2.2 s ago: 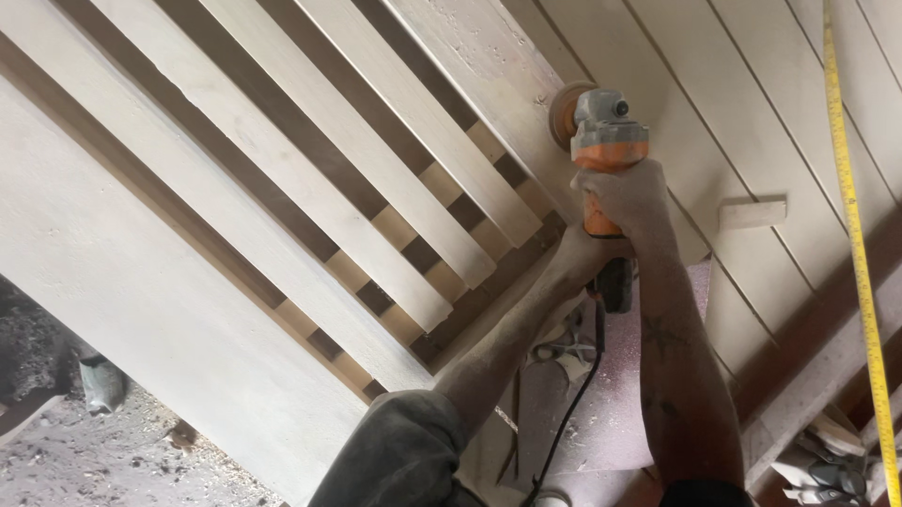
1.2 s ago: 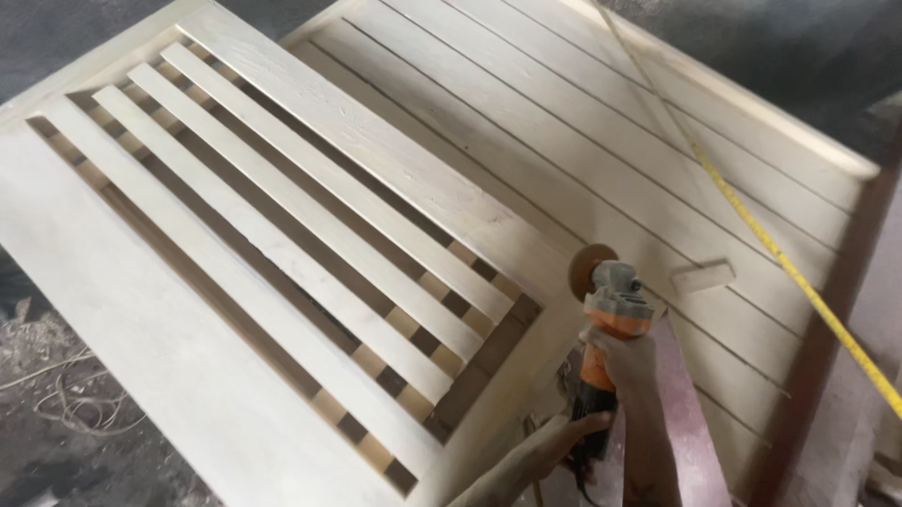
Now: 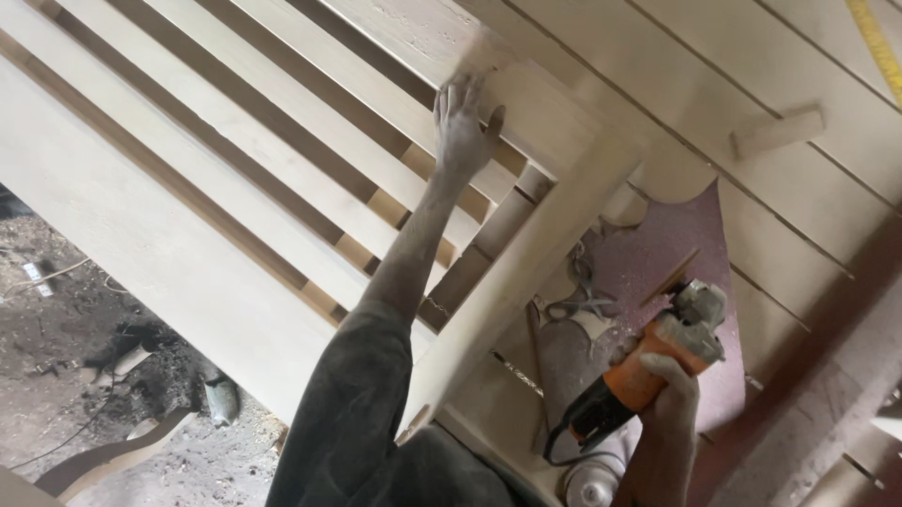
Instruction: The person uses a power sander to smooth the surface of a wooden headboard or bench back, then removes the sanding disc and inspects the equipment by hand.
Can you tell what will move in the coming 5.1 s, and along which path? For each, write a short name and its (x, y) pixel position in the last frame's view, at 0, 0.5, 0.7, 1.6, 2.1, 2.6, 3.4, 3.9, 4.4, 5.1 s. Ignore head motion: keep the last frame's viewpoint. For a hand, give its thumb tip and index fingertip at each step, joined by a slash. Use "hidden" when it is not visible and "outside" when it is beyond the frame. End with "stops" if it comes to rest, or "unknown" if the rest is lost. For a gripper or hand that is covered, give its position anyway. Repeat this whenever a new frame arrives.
orange and black angle grinder: (648, 369) (645, 332) (641, 325) (667, 399) (666, 414) (658, 417) (601, 366) (609, 378) (599, 383) (581, 362)
dark red sanding disc: (669, 277) (659, 260) (655, 257) (692, 340) (702, 353) (694, 354) (642, 315) (655, 335) (643, 344) (635, 341)
small metal lock nut: hidden hidden (651, 256) (687, 339) (698, 352) (691, 353) (640, 315) (655, 334) (643, 343) (635, 342)
left hand: (501, 109)/(481, 77) (513, 106)/(501, 74) (509, 113)/(501, 74) (515, 158)/(507, 121) (518, 162)/(509, 123) (528, 160)/(513, 125) (577, 437)/(569, 418) (588, 447)/(560, 408) (566, 419)/(539, 393) (506, 119)/(486, 78)
right hand: (649, 361)/(645, 327) (640, 343)/(639, 309) (644, 340)/(637, 305) (685, 422)/(656, 392) (690, 435)/(662, 407) (684, 437)/(656, 409) (586, 375)/(578, 355) (582, 381)/(586, 374) (577, 374)/(587, 366) (565, 358)/(587, 367)

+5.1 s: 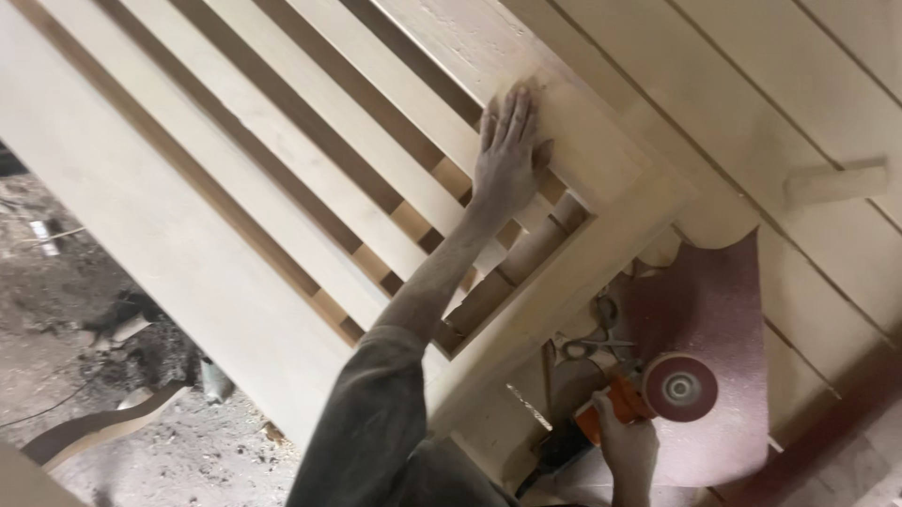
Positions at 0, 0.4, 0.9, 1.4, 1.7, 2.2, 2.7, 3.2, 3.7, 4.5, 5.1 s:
orange and black angle grinder: (617, 406) (613, 406) (616, 407) (607, 430) (616, 439) (614, 444) (614, 444) (614, 444) (614, 444) (615, 452) (593, 430)
dark red sanding disc: (679, 387) (673, 392) (678, 400) (676, 422) (675, 423) (671, 420) (671, 420) (671, 420) (665, 423) (687, 432) (654, 405)
small metal lock nut: (679, 387) (673, 393) (678, 402) (676, 422) (674, 425) (669, 420) (669, 420) (669, 420) (669, 420) (673, 424) (641, 398)
left hand: (551, 142)/(531, 98) (550, 137)/(525, 92) (548, 148)/(533, 105) (549, 151)/(543, 107) (538, 162)/(531, 122) (550, 165)/(536, 128) (555, 162)/(543, 125) (554, 165)/(544, 128) (554, 164)/(546, 127) (675, 453)/(665, 385) (616, 427)/(640, 365)
right hand: (600, 398)/(622, 407) (595, 398)/(614, 401) (598, 401)/(622, 403) (592, 416)/(619, 419) (600, 428)/(628, 434) (731, 478)/(704, 430) (714, 469)/(699, 438) (688, 459)/(693, 446) (688, 460)/(691, 451) (686, 464)/(684, 459) (677, 443)/(662, 436)

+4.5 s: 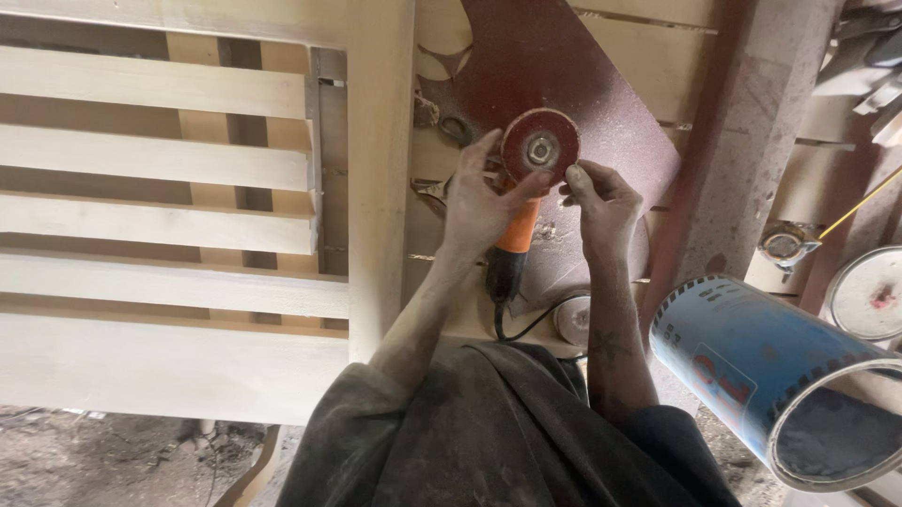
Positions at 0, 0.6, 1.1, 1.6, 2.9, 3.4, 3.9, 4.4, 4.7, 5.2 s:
orange and black angle grinder: (520, 217) (487, 220) (486, 230) (492, 226) (476, 243) (462, 224) (456, 224) (477, 257) (479, 249) (466, 232)
dark red sanding disc: (541, 148) (498, 155) (498, 144) (541, 144) (503, 189) (463, 147) (483, 150) (483, 202) (487, 190) (490, 177)
small metal lock nut: (541, 149) (498, 156) (504, 158) (548, 146) hidden hidden (494, 149) (494, 158) (495, 164) (495, 175)
left hand: (542, 176)/(494, 128) (489, 202)/(467, 132) (519, 205)/(486, 154) (538, 188)/(494, 149) (511, 210)/(477, 170) (496, 178)/(471, 161) (496, 188)/(458, 150) (509, 215)/(489, 192) (510, 214)/(492, 190) (497, 184)/(471, 157)
right hand: (574, 171)/(575, 167) (561, 159)/(549, 166) (479, 148)/(500, 119) (515, 141)/(555, 118) (499, 139)/(508, 154) (452, 139)/(467, 148) (456, 145)/(502, 131) (471, 209)/(481, 181) (467, 210)/(480, 193) (462, 214)/(463, 185)

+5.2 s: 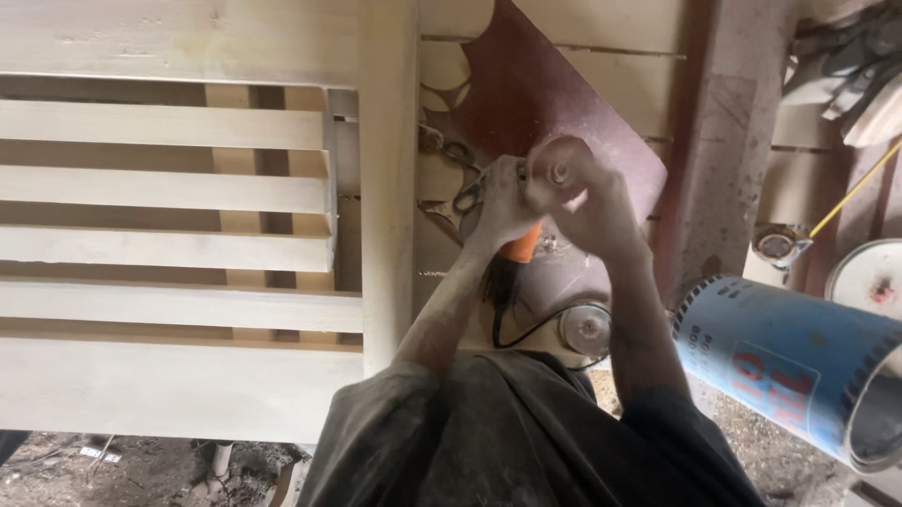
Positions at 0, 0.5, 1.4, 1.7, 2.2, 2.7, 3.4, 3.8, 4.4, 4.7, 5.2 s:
dark red sanding disc: (560, 172) (566, 175) (571, 146) (573, 151) (554, 159) (549, 159) (546, 159) (546, 159) (624, 190) (571, 227) (571, 227)
small metal lock nut: (560, 175) (563, 176) (565, 154) (566, 160) (547, 170) (548, 183) hidden hidden hidden hidden hidden
left hand: (552, 192)/(528, 165) (552, 206)/(533, 167) (533, 195)/(523, 149) (541, 168)/(537, 162) (524, 165)/(526, 164) (525, 168)/(529, 172) (515, 171)/(518, 165) (514, 171)/(515, 165) (521, 174)/(515, 165) (513, 172)/(510, 163) (523, 166)/(522, 167)
right hand: (529, 208)/(531, 182) (506, 256)/(507, 256) (544, 196)/(553, 177) (556, 187)/(567, 170) (569, 174)/(579, 156) (544, 188)/(561, 180) (570, 179)/(581, 159) (561, 182)/(576, 164) (630, 217)/(633, 226) (604, 209)/(618, 200) (560, 174)/(564, 189)

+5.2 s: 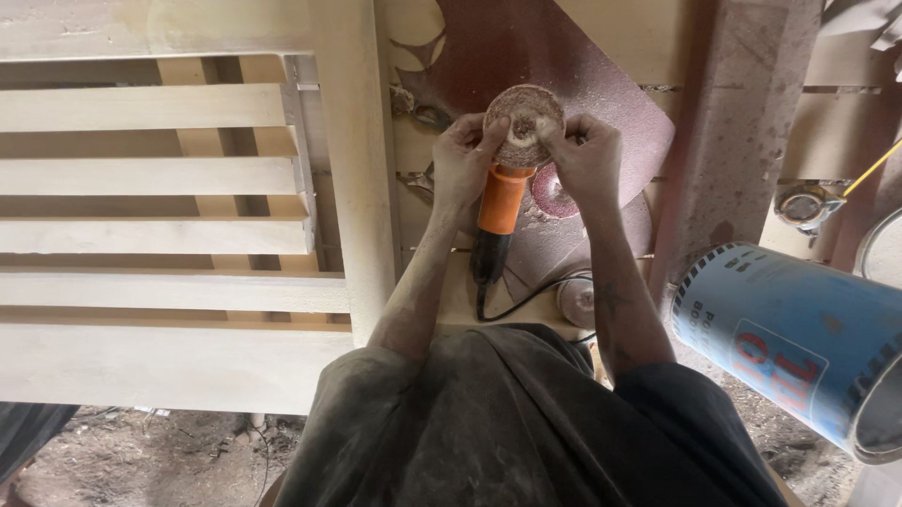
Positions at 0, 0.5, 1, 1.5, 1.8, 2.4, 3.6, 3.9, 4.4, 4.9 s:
orange and black angle grinder: (503, 197) (507, 200) (514, 199) (525, 195) (525, 196) (531, 199) (533, 190) (529, 194) (540, 177) (537, 157)
small metal lock nut: hidden hidden (546, 124) (556, 117) (562, 115) (570, 118) (561, 106) (556, 107) (567, 91) (556, 70)
left hand: (502, 120)/(502, 120) (525, 126)/(514, 117) (548, 180)/(513, 117) (569, 157)/(522, 113) (568, 161)/(519, 112) (576, 153)/(526, 113) (578, 141)/(531, 104) (579, 143)/(533, 106) (581, 132)/(523, 96) (569, 110)/(529, 74)
right hand: (544, 124)/(550, 141) (551, 131)/(566, 141) (539, 137)/(541, 117) (554, 128)/(561, 113) (554, 129)/(576, 112) (565, 140)/(582, 117) (558, 144)/(566, 78) (548, 133)/(565, 44) (558, 76)/(615, 64) (529, 79)/(541, 0)

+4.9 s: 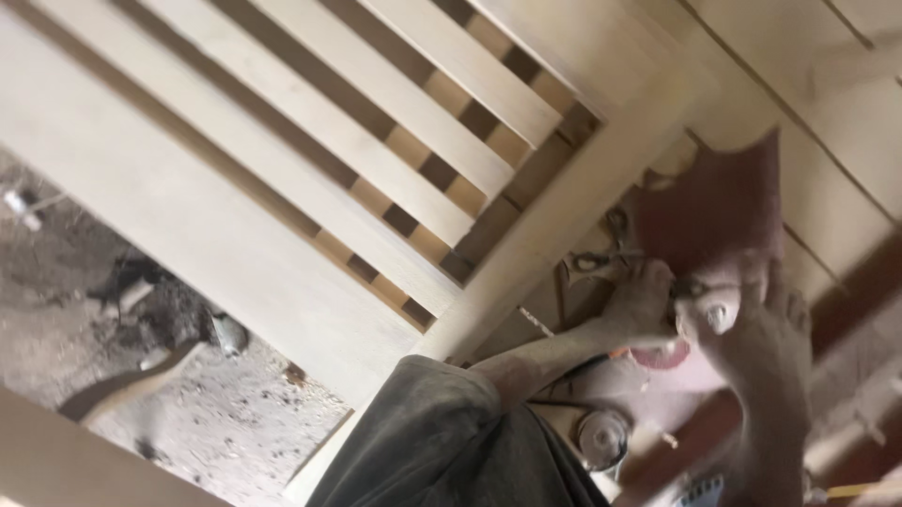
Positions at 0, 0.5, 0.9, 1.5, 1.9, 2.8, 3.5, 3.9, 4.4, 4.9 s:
orange and black angle grinder: (631, 344) (643, 304) (659, 304) (664, 301) (659, 309) (635, 313) (898, 238) (819, 129) (682, 31) outside
small metal lock nut: (716, 315) hidden hidden hidden hidden (666, 243) hidden hidden hidden hidden
left hand: (671, 330)/(664, 282) (673, 314)/(659, 263) (681, 306)/(666, 258) (708, 305)/(683, 250) (704, 303)/(686, 268) (632, 359)/(622, 327) (690, 364)/(713, 338) (703, 295)/(725, 291) (724, 130)/(712, 94) (740, 83)/(723, 61)
right hand: (691, 302)/(746, 269) (717, 239)/(720, 250) (771, 246)/(744, 257) (767, 232)/(744, 257) (739, 250)/(727, 281) (763, 343)/(746, 327) (901, 223)/(900, 165) (766, 109)/(785, 54) (630, 44)/(663, 19) (626, 14)/outside

